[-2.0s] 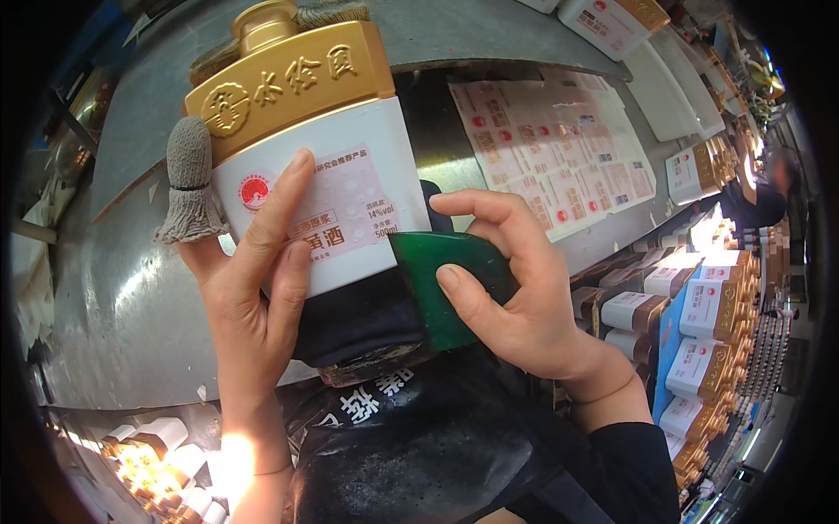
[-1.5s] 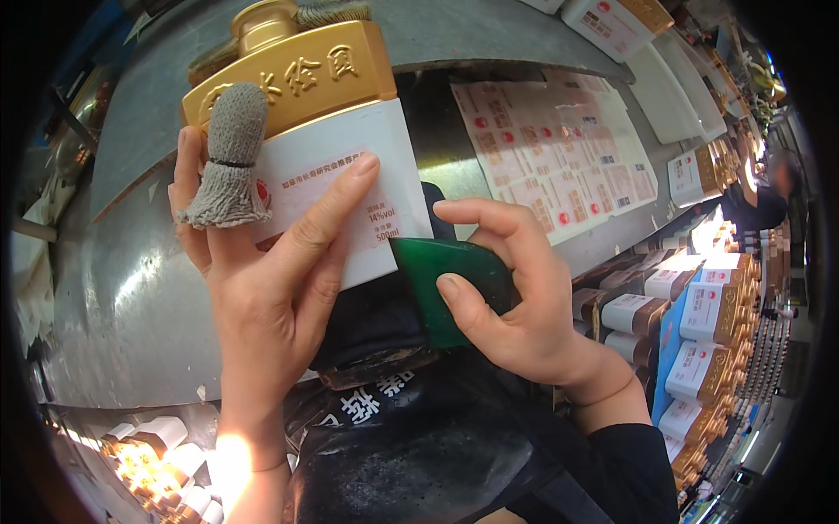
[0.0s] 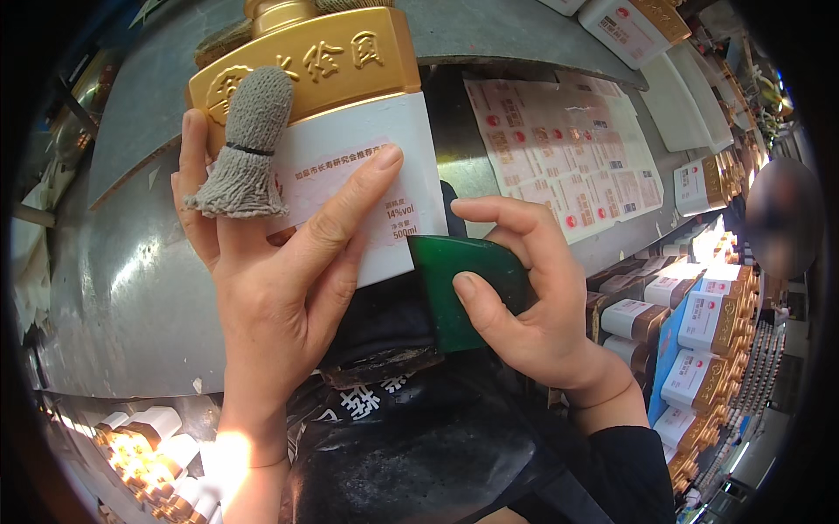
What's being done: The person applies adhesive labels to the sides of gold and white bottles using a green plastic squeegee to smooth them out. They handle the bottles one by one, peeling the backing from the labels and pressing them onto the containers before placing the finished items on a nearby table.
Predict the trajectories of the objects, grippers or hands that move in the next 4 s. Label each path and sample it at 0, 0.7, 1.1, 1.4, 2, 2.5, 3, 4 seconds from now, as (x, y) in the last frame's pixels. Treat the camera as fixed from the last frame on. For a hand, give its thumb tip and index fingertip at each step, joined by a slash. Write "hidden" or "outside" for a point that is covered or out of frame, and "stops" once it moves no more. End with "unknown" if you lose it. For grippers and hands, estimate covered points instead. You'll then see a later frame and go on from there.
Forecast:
green plastic squeegee: (459, 284) (539, 209) (484, 281) (482, 280) (400, 220) (390, 177) (381, 143) (628, 191)
front label with red logo: hidden (323, 216) (335, 205) (337, 205) (323, 214) (336, 224) stops
right hand: (460, 283)/(463, 208) (549, 134)/(524, 144) (408, 216)/(473, 209) (410, 217)/(476, 209) (401, 188)/(393, 122) (336, 169)/(305, 138) (433, 240)/(399, 236) (608, 133)/(597, 151)

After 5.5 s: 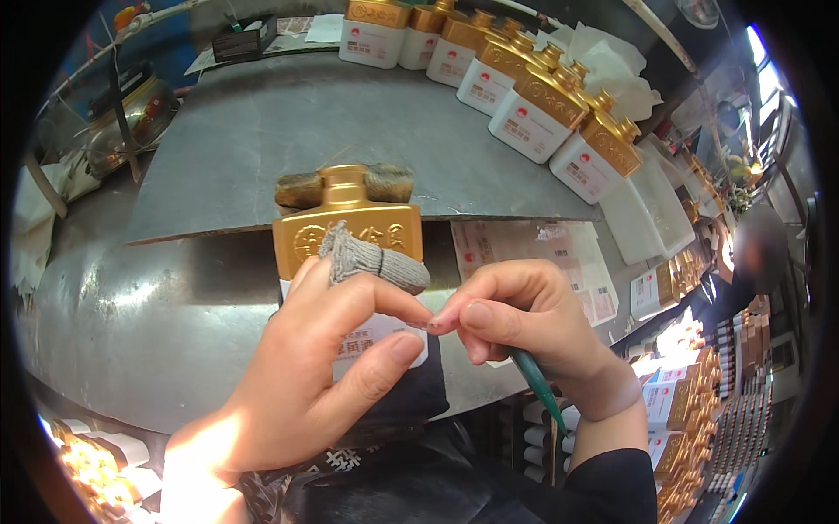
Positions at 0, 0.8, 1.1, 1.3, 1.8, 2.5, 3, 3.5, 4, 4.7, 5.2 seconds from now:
gold and white bottle: (349, 275) (355, 292) (355, 295) (355, 295) (354, 297) (343, 294) (337, 288) (312, 265) (266, 276) (398, 117) (325, 39)
green plastic squeegee: (537, 383) (430, 273) (439, 273) (442, 271) (463, 253) (448, 291) (484, 356) (499, 354) (483, 294) (579, 8) (354, 16)
front label with red logo: (367, 341) (367, 341) (367, 341) (367, 341) (367, 341) (367, 341) (367, 341) (367, 341) (367, 341) (385, 185) (309, 55)
small neck label: (434, 324) (350, 208) (347, 209) (348, 211) (348, 204) (348, 204) hidden hidden hidden hidden hidden
left hand: (413, 347)/(400, 328) (335, 212)/(312, 181) (331, 212)/(317, 178) (331, 218)/(322, 186) (335, 217)/(324, 189) (297, 231)/(313, 200) (338, 226)/(368, 201) (289, 213)/(309, 193) (202, 226)/(228, 226) (157, 391)/(194, 334) (164, 368)/(167, 351)
right hand: (462, 320)/(438, 329) (371, 202)/(385, 209) (371, 207)/(389, 211) (369, 205)/(389, 211) (406, 183)/(416, 179) (403, 232)/(397, 188) (445, 263)/(450, 238) (483, 272)/(486, 254) (449, 201)/(445, 183) outside outside

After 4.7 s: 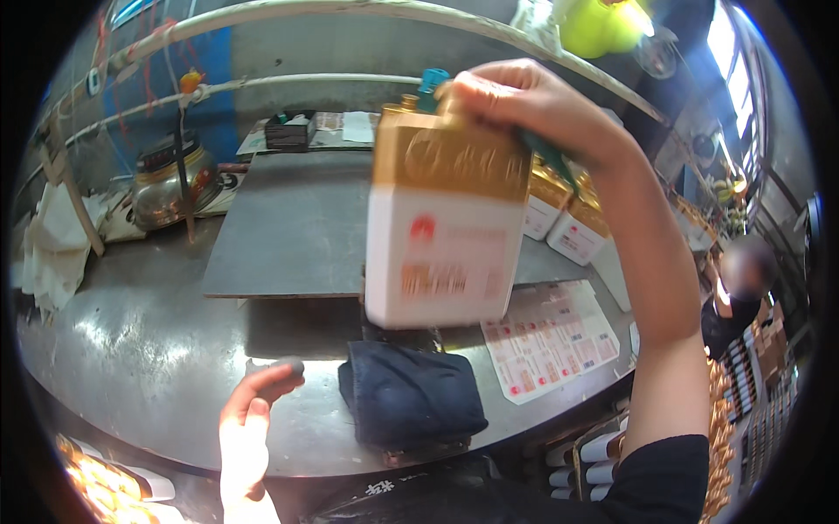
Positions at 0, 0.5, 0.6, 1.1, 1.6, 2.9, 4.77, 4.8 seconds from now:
gold and white bottle: (446, 216) (359, 136) (358, 132) (344, 137) stops
gold and white bottle: hidden hidden hidden (148, 523) outside (353, 343) (416, 325) (416, 324)
green plastic squeegee: (548, 155) (387, 121) (386, 114) hidden hidden (582, 360) (473, 389) (473, 385)
front label with red logo: (448, 259) (349, 151) (348, 147) hidden hidden (347, 149) stops
back label with barcode: hidden hidden hidden hidden hidden (565, 332) (403, 363) (404, 362)
left hand: (262, 401)/(283, 367) (224, 405)/(226, 391) (226, 404)/(231, 394) (207, 494)/(176, 493) (156, 497)/(143, 508) (315, 336)/(300, 320) (389, 386)/(397, 343) (391, 387)/(396, 339)
right hand: (453, 94)/(447, 118) (350, 100)/(359, 100) (357, 97)/(359, 97) (371, 133)/(360, 111) (492, 175)/(479, 145) (579, 327)/(572, 315) (451, 334)/(460, 333) (453, 334)/(461, 331)

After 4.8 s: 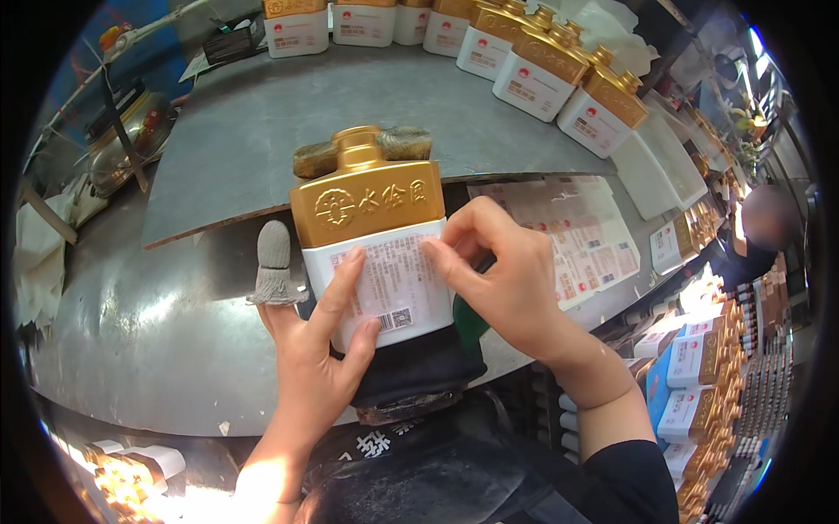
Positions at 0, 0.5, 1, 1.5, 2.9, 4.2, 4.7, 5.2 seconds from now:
green plastic squeegee: (469, 324) (491, 362) (484, 356) (477, 312) (508, 307) (453, 212) (367, 184) (390, 361)
left hand: (362, 325)/(357, 262) (352, 316)/(347, 254) (353, 322)/(344, 256) (343, 260)/(277, 192) (349, 307)/(279, 222) (279, 322)/(275, 279) (288, 334)/(281, 293) (281, 334)/(282, 297)
right hand: (438, 249)/(450, 244) (439, 324)/(424, 247) (434, 324)/(413, 245) (423, 255)/(445, 173) (444, 248)/(440, 186) (473, 255)/(471, 246) (379, 268)/(362, 265) (458, 278)/(441, 269)

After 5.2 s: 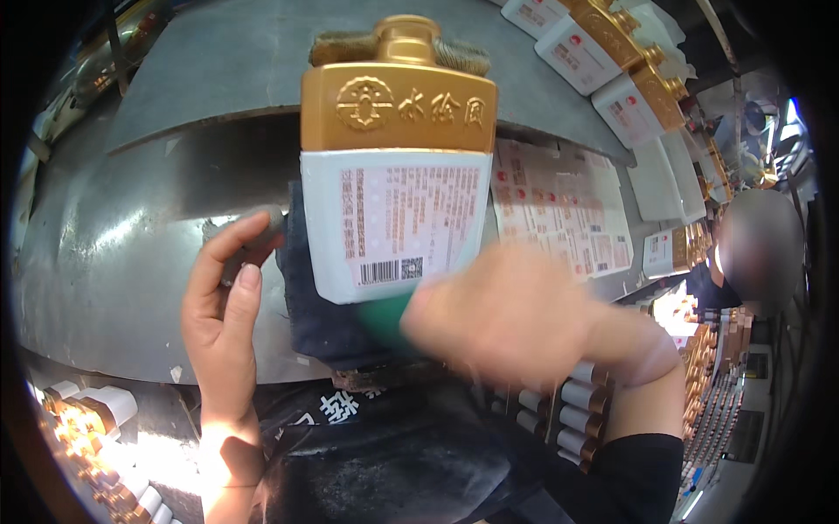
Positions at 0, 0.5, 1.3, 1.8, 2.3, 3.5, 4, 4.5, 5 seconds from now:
gold and white bottle: (397, 168) (397, 168) (376, 185) (334, 196) (324, 208) (389, 180) (379, 178) (373, 174) (376, 169)
green plastic squeegee: (387, 318) (444, 236) (525, 115) (532, 201) (527, 188) (492, 309) (495, 315) (517, 275) (487, 316)
left hand: (250, 269)/(257, 222) (252, 271)/(255, 220) (382, 293)/(433, 208) (227, 247)/(197, 189) (208, 249)/(196, 202) (377, 232)/(290, 115) (352, 267)/(383, 201) (346, 255)/(375, 205) (349, 249)/(418, 219)
right hand: (484, 229)/(471, 214) (374, 416)/(339, 404) (480, 11)/(451, 6) (523, 169)/(518, 157) (510, 144)/(516, 136) (444, 237)/(493, 148) (447, 251)/(486, 147) (525, 263)/(523, 241) (495, 304)/(506, 289)

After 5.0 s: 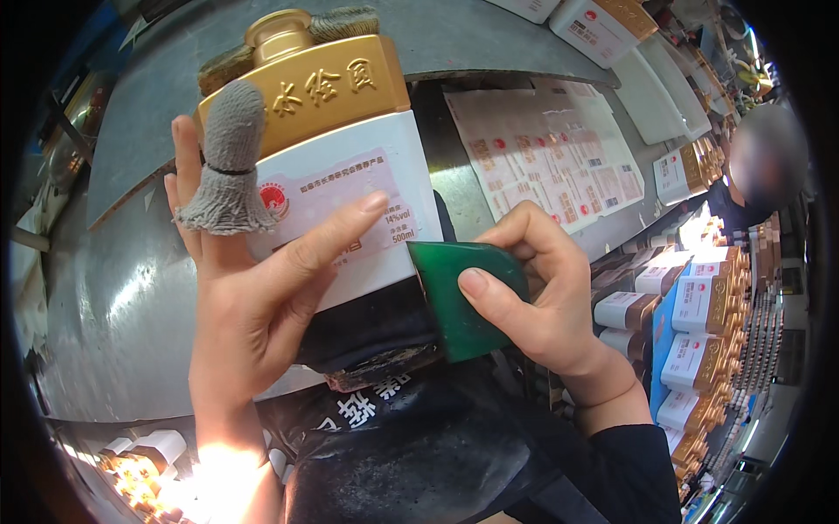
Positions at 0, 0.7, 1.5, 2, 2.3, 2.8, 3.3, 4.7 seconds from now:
gold and white bottle: (321, 164) (322, 158) (318, 160) (317, 160) (317, 161) (318, 162) (326, 164) (347, 162)
green plastic squeegee: (459, 295) (459, 293) (458, 290) (463, 297) (459, 290) (459, 289) (461, 290) (481, 278)
left hand: (296, 256)/(353, 207) (313, 255)/(378, 212) (316, 253)/(375, 211) (313, 256)/(376, 213) (309, 258)/(378, 215) (312, 260)/(380, 216) (320, 262)/(383, 220) (311, 260)/(227, 169)
right hand: (464, 280)/(478, 259) (462, 276)/(477, 259) (457, 273)/(475, 257) (463, 283)/(479, 270) (455, 278)/(475, 264) (456, 277)/(476, 260) (458, 279)/(477, 260) (407, 228)/(467, 211)

